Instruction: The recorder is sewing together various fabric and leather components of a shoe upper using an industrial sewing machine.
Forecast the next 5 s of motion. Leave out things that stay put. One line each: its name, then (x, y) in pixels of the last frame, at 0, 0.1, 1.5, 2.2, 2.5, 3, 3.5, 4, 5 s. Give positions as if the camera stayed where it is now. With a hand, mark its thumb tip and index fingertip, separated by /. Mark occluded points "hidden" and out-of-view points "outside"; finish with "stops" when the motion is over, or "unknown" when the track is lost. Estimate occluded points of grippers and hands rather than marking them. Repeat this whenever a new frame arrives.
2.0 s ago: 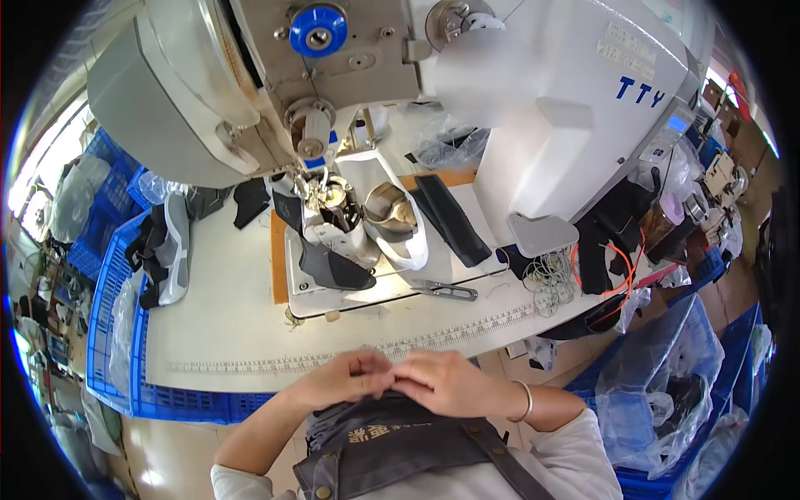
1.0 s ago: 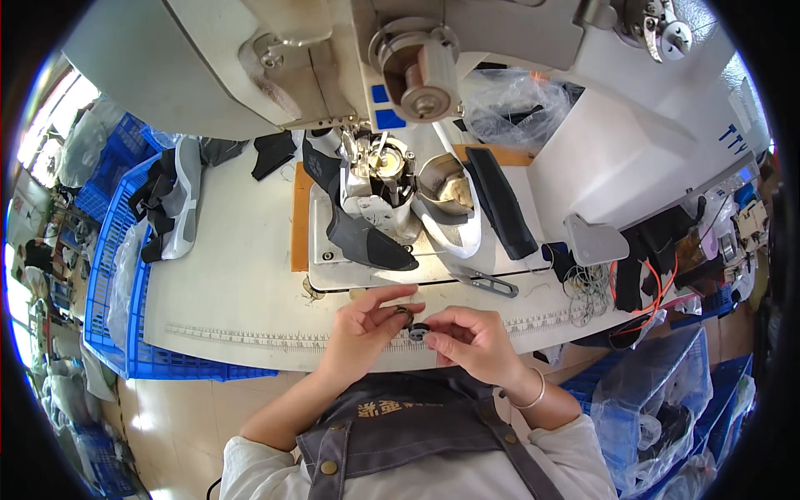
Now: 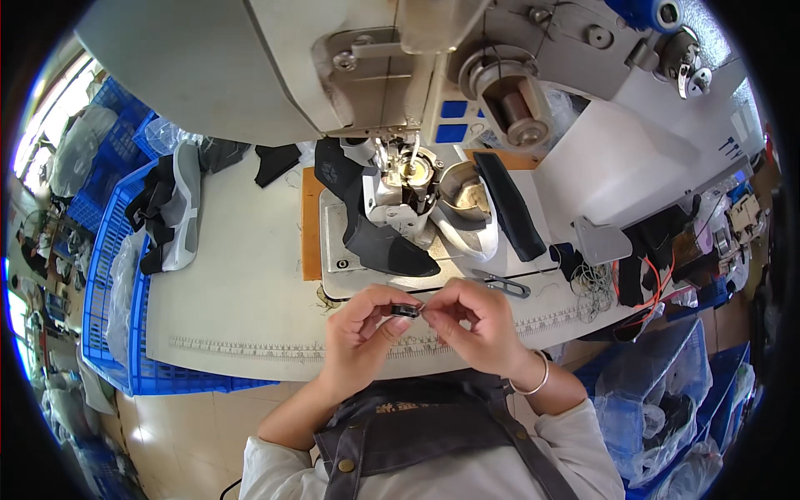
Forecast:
black and grey shoe upper: (365, 232) (365, 232) (365, 232) (365, 232) (365, 232) (365, 232) (364, 242) (370, 237) (337, 263)
metal bobbin case: (402, 309) (401, 308) (417, 176) hidden hidden hidden hidden hidden hidden
left hand: (404, 319)/(409, 298) (402, 319)/(408, 286) (373, 309)/(379, 299) (380, 312)/(386, 302) (385, 329)/(394, 318) (342, 232)/(356, 180) (346, 219)/(363, 179) (348, 181)/(361, 158) (370, 211)/(364, 180)
right hand: (426, 317)/(427, 313) (433, 296)/(435, 293) (432, 192)/(439, 176) (441, 201)/(428, 184) (453, 203)/(421, 184) (486, 258)/(492, 183) (460, 170)/(454, 156) (436, 157)/(433, 148) (462, 186)/(450, 177)

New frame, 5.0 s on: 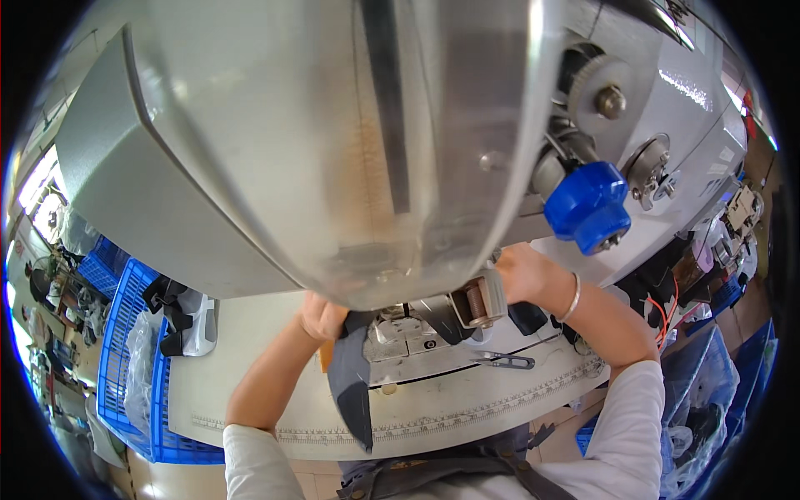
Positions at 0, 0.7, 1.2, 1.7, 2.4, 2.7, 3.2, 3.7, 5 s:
black and grey shoe upper: (351, 365) (360, 382) (378, 377) (387, 378) (398, 376) (388, 381) (365, 384) (376, 382) (397, 378)
left hand: (377, 311)/(369, 287) (381, 316)/(371, 298) (385, 321)/(380, 299) (390, 319)/(383, 299) stops
right hand: (458, 281)/(446, 275) (445, 327)/(425, 321) (433, 325)/(423, 323) (429, 333)/(412, 322) (449, 359)/(424, 341) (431, 324)/(413, 301) (438, 307)/(447, 306) (441, 288)/(443, 285) (398, 339)/(400, 323)

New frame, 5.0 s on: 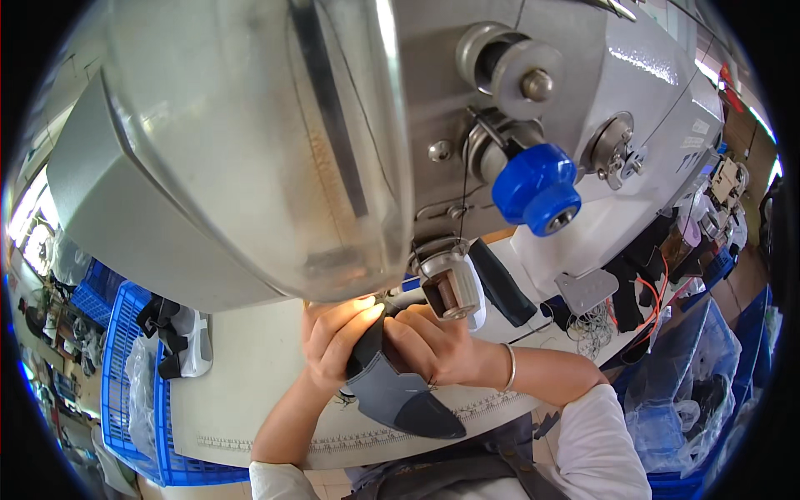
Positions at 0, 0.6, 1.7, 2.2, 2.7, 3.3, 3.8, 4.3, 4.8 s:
black and grey shoe upper: (388, 379) (384, 379) (387, 375) (387, 377) (397, 366) (390, 359) stops
right hand: (388, 341)/(388, 325) (440, 290)/(413, 293) (432, 325)/(431, 322) (431, 332)/(430, 326) (425, 330)/(419, 323) (612, 41)/outside (693, 44)/(689, 36) (720, 99)/(720, 100) (721, 118)/(721, 105)

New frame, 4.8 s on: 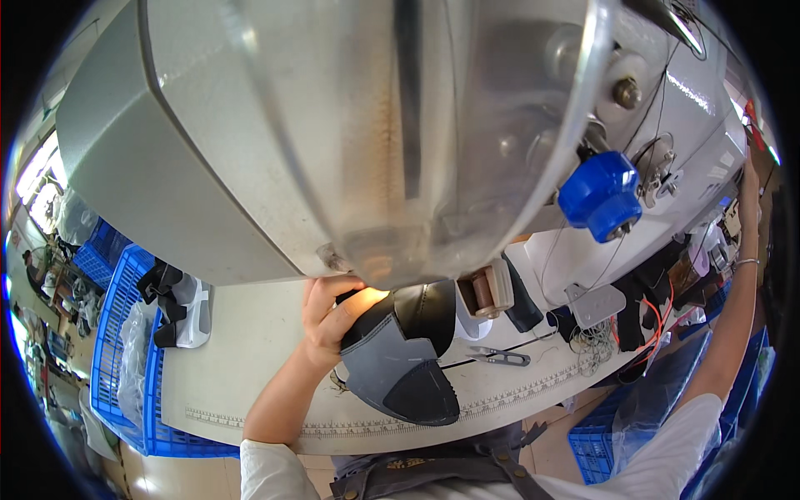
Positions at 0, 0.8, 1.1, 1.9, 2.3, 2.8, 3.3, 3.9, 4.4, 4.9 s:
black and grey shoe upper: (395, 354) (389, 359) (387, 356) (384, 358) (384, 357) (373, 362) (352, 363) (348, 362) (377, 366) (371, 363)
left hand: (382, 315)/(377, 292) (382, 311)/(379, 290) (384, 316)/(379, 290) (382, 315)/(380, 293) (382, 315)/(379, 293) (380, 314)/(377, 291) (372, 296)/(371, 283) (376, 303)/(369, 284) (382, 320)/(382, 300) (371, 315)/(375, 294)
right hand: (743, 153)/(744, 140) (736, 216)/(740, 210) (562, 335)/(555, 307) (557, 341)/(542, 308) (554, 338)/(541, 306) (429, 313)/(417, 310) (443, 320)/(434, 314) (429, 333)/(426, 325) (424, 337)/(426, 334) (420, 335)/(416, 331)

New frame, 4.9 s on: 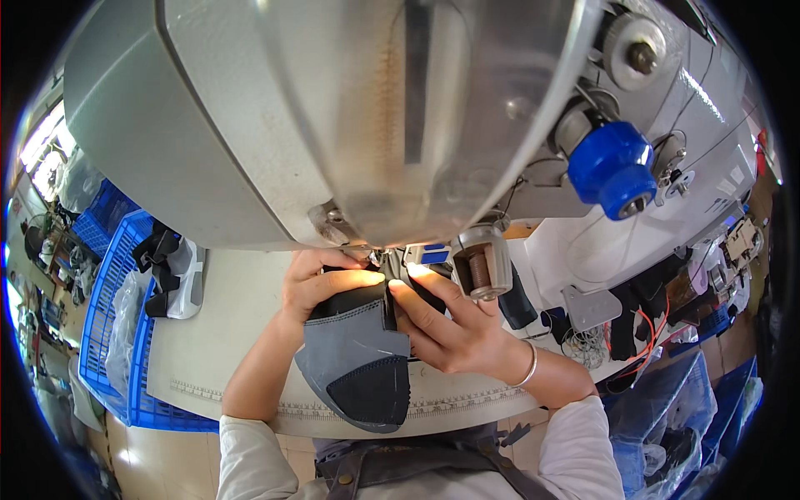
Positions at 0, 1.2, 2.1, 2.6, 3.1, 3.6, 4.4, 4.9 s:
black and grey shoe upper: (359, 346) (366, 342) (345, 351) (338, 329) (369, 344) (361, 331) (350, 338) (353, 342)
left hand: (363, 297)/(369, 276) (372, 297)/(373, 273) (364, 325)/(372, 305) (366, 318)/(371, 292) (334, 369)/(371, 317) (344, 373)/(379, 340) (322, 364)/(371, 311) (364, 335)/(373, 315)
right hand: (411, 321)/(408, 317) (413, 308)/(406, 303) (418, 311)/(411, 305) (414, 304)/(410, 301) (418, 311)/(411, 301) (417, 305)/(414, 292) (413, 303)/(408, 302) (413, 303)/(429, 316)

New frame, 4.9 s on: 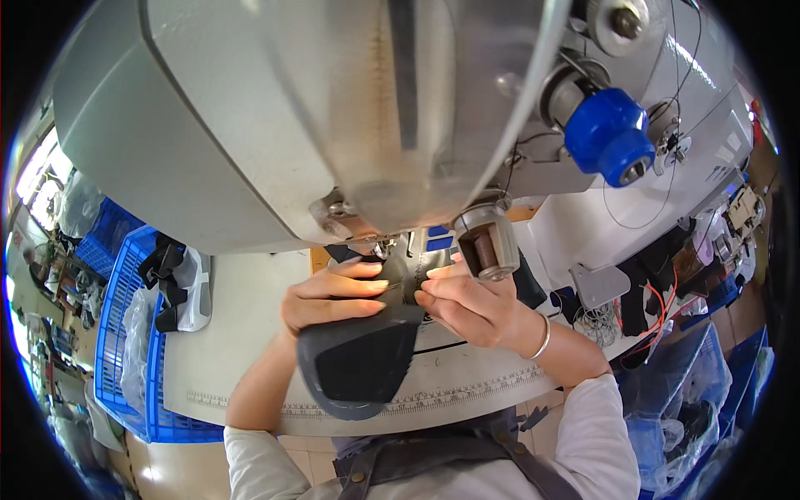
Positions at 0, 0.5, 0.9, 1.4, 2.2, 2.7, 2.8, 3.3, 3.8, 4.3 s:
black and grey shoe upper: (365, 337) (362, 330) (360, 281) (360, 333) (354, 321) (354, 314) (357, 318) (362, 315) (370, 318) (367, 311)
left hand: (375, 330)/(383, 309) (357, 339)/(366, 324) (344, 296)/(351, 264) (368, 306)/(373, 283) (361, 287)/(369, 265) (346, 300)/(364, 262) (344, 323)/(370, 280) (342, 343)/(372, 315) (363, 333)/(378, 310) (356, 326)/(374, 300)
right hand: (421, 293)/(439, 305) (419, 303)/(429, 311) (417, 299)/(413, 297) (410, 300)/(430, 311) (411, 291)/(429, 299) (419, 292)/(422, 296) stops

